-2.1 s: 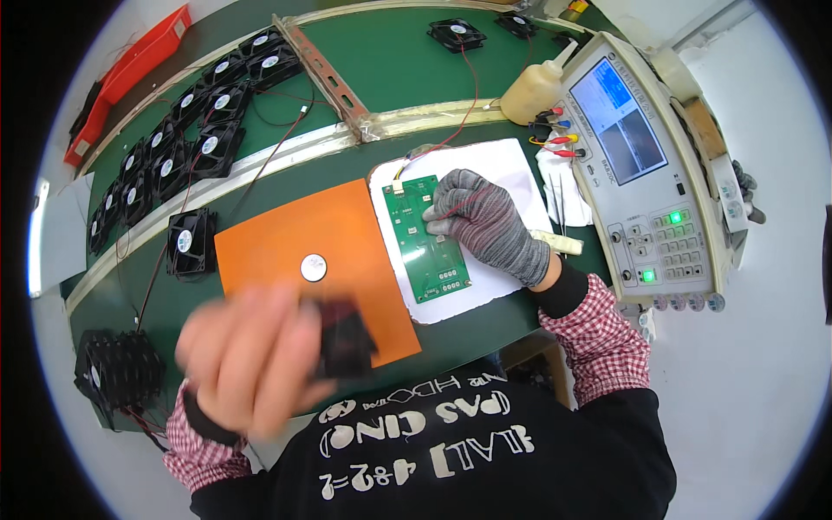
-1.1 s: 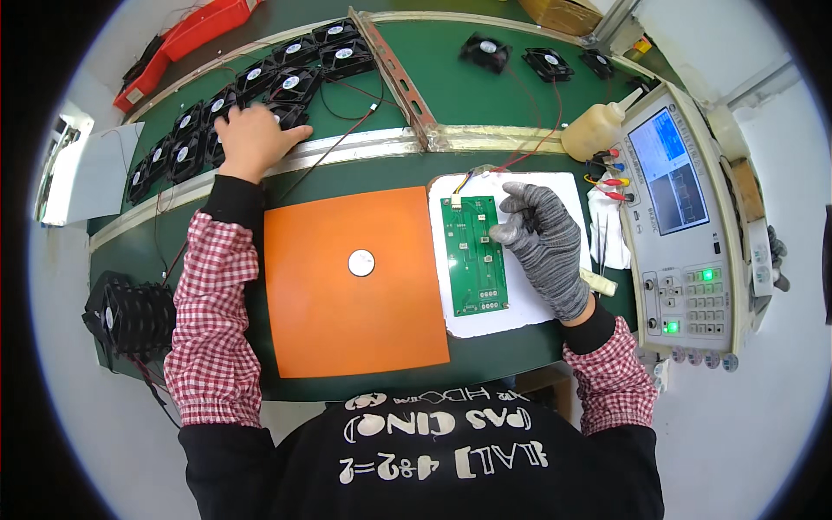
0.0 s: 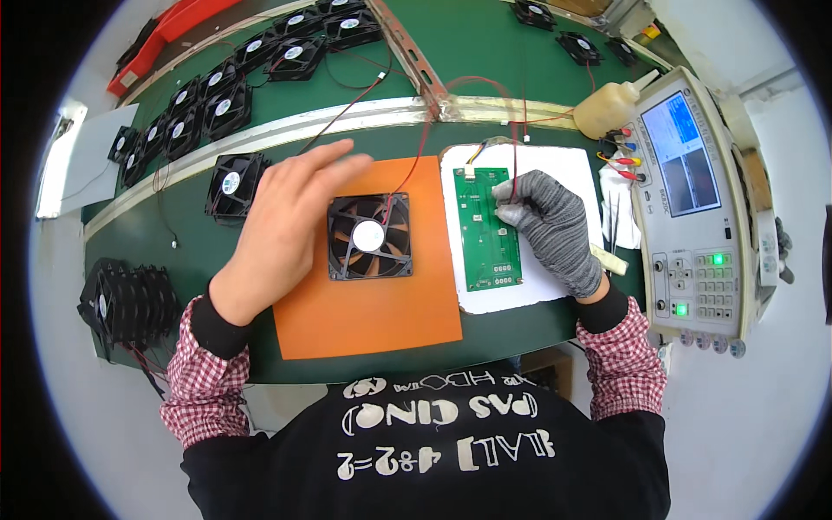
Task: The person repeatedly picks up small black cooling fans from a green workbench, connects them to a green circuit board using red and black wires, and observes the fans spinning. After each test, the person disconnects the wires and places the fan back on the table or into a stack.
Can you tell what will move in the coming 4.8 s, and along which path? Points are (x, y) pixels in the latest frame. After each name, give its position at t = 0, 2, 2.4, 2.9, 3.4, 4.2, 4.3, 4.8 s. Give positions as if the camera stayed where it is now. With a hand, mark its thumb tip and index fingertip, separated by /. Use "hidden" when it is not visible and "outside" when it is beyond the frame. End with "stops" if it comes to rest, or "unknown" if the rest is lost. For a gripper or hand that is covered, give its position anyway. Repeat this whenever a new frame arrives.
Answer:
small black cooling fan: (296, 58) (438, 331) (353, 223) (379, 249) (273, 394) (596, 26) stops
small black cooling fan: (227, 112) (227, 112) (227, 112) (227, 112) (227, 112) (264, 87) (269, 85) (357, 91)
left hand: (332, 232)/(368, 175) (414, 336)/(452, 327) (319, 225)/(369, 195) (378, 298)/(385, 198) (319, 417)/(359, 369) (294, 83)/(257, 72) (276, 87)/(249, 79) (356, 123)/(345, 64)
right hand: (502, 212)/(498, 199) (479, 250)/(453, 221) (510, 211)/(506, 198) (500, 218)/(506, 207) (492, 222)/(499, 210) (512, 196)/(521, 179) (512, 200)/(524, 176) (485, 223)/(481, 196)

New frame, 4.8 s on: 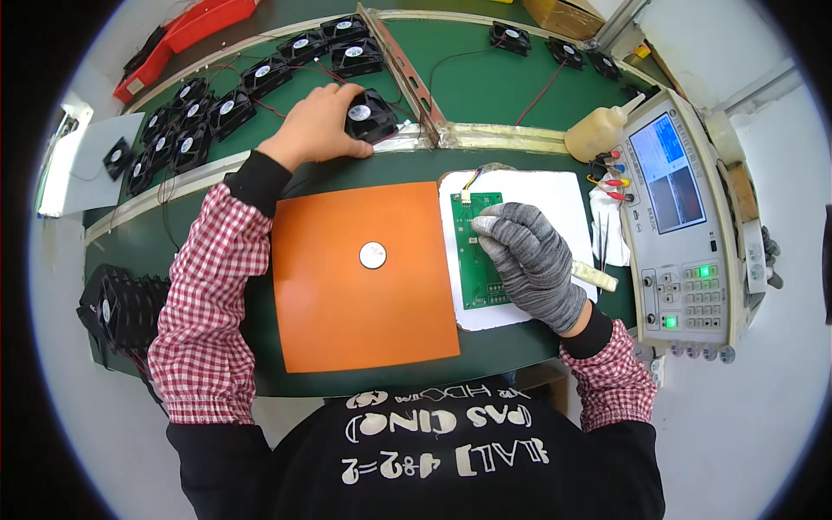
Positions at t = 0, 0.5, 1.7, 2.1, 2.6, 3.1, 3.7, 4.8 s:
small black cooling fan: (365, 117) (373, 280) (396, 270) (283, 420) (521, 86) (549, 50) stops
small black cooling fan: (356, 57) (356, 57) (356, 57) (356, 57) (356, 57) (459, 169) (388, 262) (332, 394)
left hand: (363, 147)/(354, 90) (352, 299)/(402, 278) (386, 310)/(394, 232) (334, 449)/(374, 377) (464, 115)/(465, 32) (412, 222)/(416, 220) (391, 313)/(385, 293) (351, 424)/(342, 322)
right hand: (482, 245)/(479, 221) (505, 266)/(485, 245) (499, 244)/(494, 236) (491, 243)/(490, 235) (507, 233)/(507, 224) (496, 268)/(527, 175) (499, 233)/(498, 221) (493, 246)/(492, 234)

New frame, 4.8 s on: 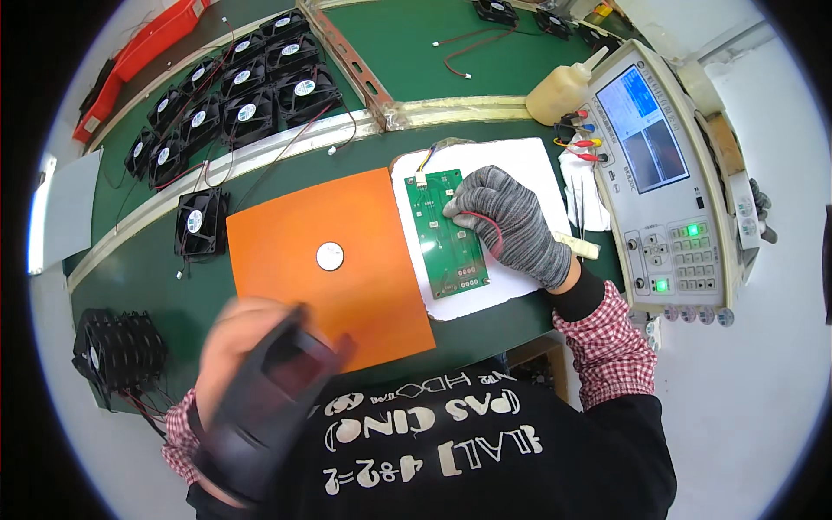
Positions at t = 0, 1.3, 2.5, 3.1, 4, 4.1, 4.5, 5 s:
small black cooling fan: (266, 403) (540, 17) stops
small black cooling fan: (308, 94) (188, 159) (353, 257) (220, 402) (470, 8) stops
small black cooling fan: (248, 116) (248, 116) (248, 116) (248, 116) (323, 89) (293, 87) (270, 107) (342, 248)
left hand: (312, 429)/(292, 324) (190, 226)/(190, 215) (364, 303)/(355, 209) (300, 401)/(341, 357) (313, 118)/(325, 54) (287, 100)/(300, 45) (310, 155)/(232, 18) (340, 237)/(325, 202)
right hand: (461, 223)/(457, 211) (487, 214)/(473, 189) (464, 219)/(451, 208) (456, 218)/(454, 211) (471, 190)/(473, 165) (461, 200)/(462, 172) (439, 369)/(428, 352) (464, 216)/(451, 197)

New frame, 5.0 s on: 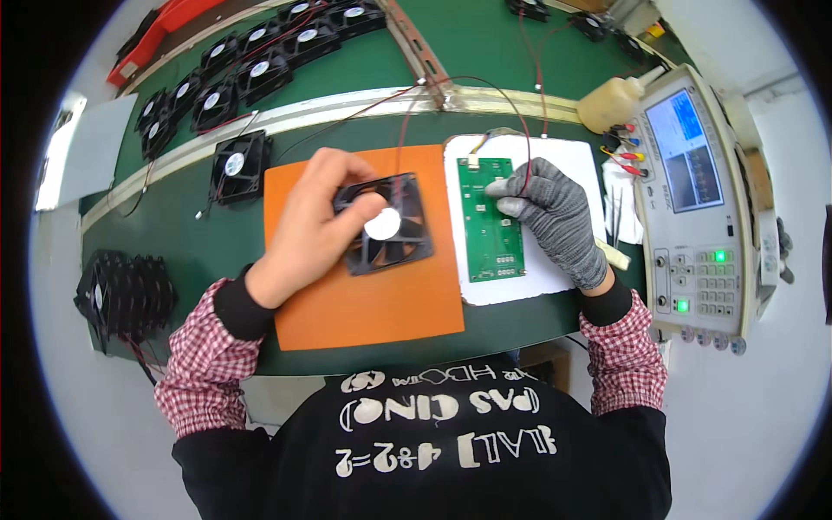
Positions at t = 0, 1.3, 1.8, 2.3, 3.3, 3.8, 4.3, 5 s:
small black cooling fan: (383, 224) (286, 324) (528, 30) (578, 23) stops
small black cooling fan: (356, 17) (356, 17) (356, 17) (445, 149) (223, 56) (384, 220) (391, 222) (337, 375)
left hand: (379, 212)/(366, 174) (289, 414)/(384, 331) (469, 73)/outside (396, 202)/(393, 194) (225, 118)/(226, 106) (390, 282)/(398, 177) (398, 266)/(395, 172) (371, 339)/(334, 289)
right hand: (505, 207)/(496, 187) (498, 212)/(500, 197) (507, 205)/(511, 192) (502, 223)/(504, 175) (518, 254)/(509, 241) (504, 206)/(497, 188) (505, 204)/(504, 189) (499, 210)/(498, 199)

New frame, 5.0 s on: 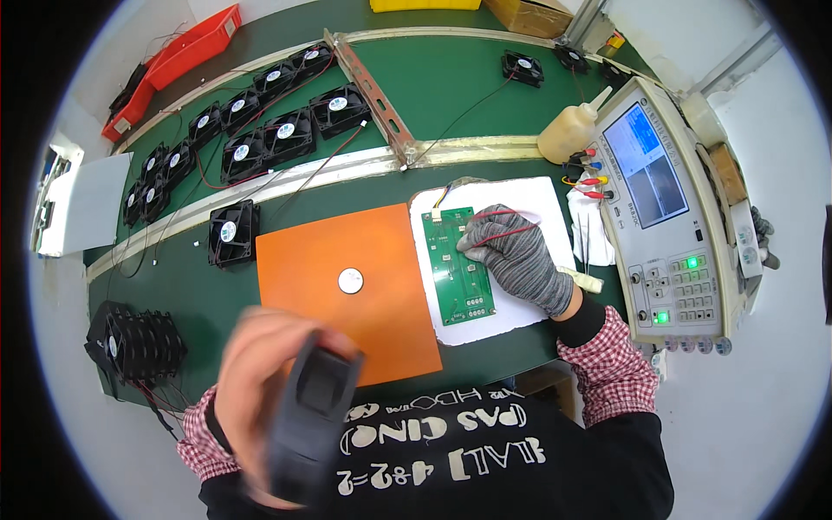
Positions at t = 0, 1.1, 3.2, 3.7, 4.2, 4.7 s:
small black cooling fan: (312, 416) (541, 60) stops
small black cooling fan: (339, 109) (453, 270) (366, 284) (376, 364) (306, 413) (528, 63)
small black cooling fan: (289, 134) (289, 134) (289, 134) (289, 134) (289, 134) (333, 133)
left hand: (345, 388)/(313, 351) (429, 377)/(479, 360) (372, 329)/(365, 244) (371, 386)/(346, 353) (311, 391)/(266, 330) (357, 159)/(344, 142)
right hand: (466, 255)/(464, 245) (454, 296)/(437, 248) (478, 266)/(456, 234) (471, 253)/(463, 242) (468, 256)/(466, 245) (490, 231)/(491, 213)

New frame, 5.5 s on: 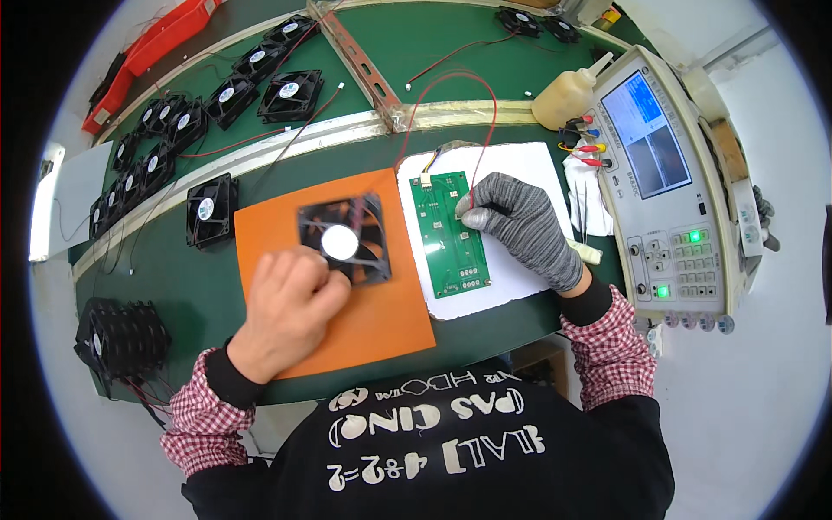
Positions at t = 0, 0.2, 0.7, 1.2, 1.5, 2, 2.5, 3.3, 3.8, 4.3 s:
small black cooling fan: (343, 242) (354, 259) (356, 428) (350, 389) (476, 5) stops
small black cooling fan: (291, 95) (291, 95) (291, 95) (291, 95) (291, 95) (316, 96) (180, 178) (339, 267) (274, 472) (434, 352)
left hand: (321, 291)/(323, 287) (362, 306)/(347, 235) (349, 405)/(324, 367) (362, 400)/(264, 312) (327, 101)/(325, 28) (329, 123)/(357, 56) (204, 231)/(235, 170) (358, 313)/(345, 211) (310, 518)/(325, 429) (417, 331)/(378, 233)
right hand: (465, 219)/(465, 209) (457, 221)/(462, 209) (456, 231)/(462, 218) (454, 228)/(458, 214) (471, 206)/(478, 191) (493, 195)/(503, 164) (483, 214)/(475, 202) (465, 222)/(467, 215) (459, 233)/(463, 220) (459, 228)/(463, 220)

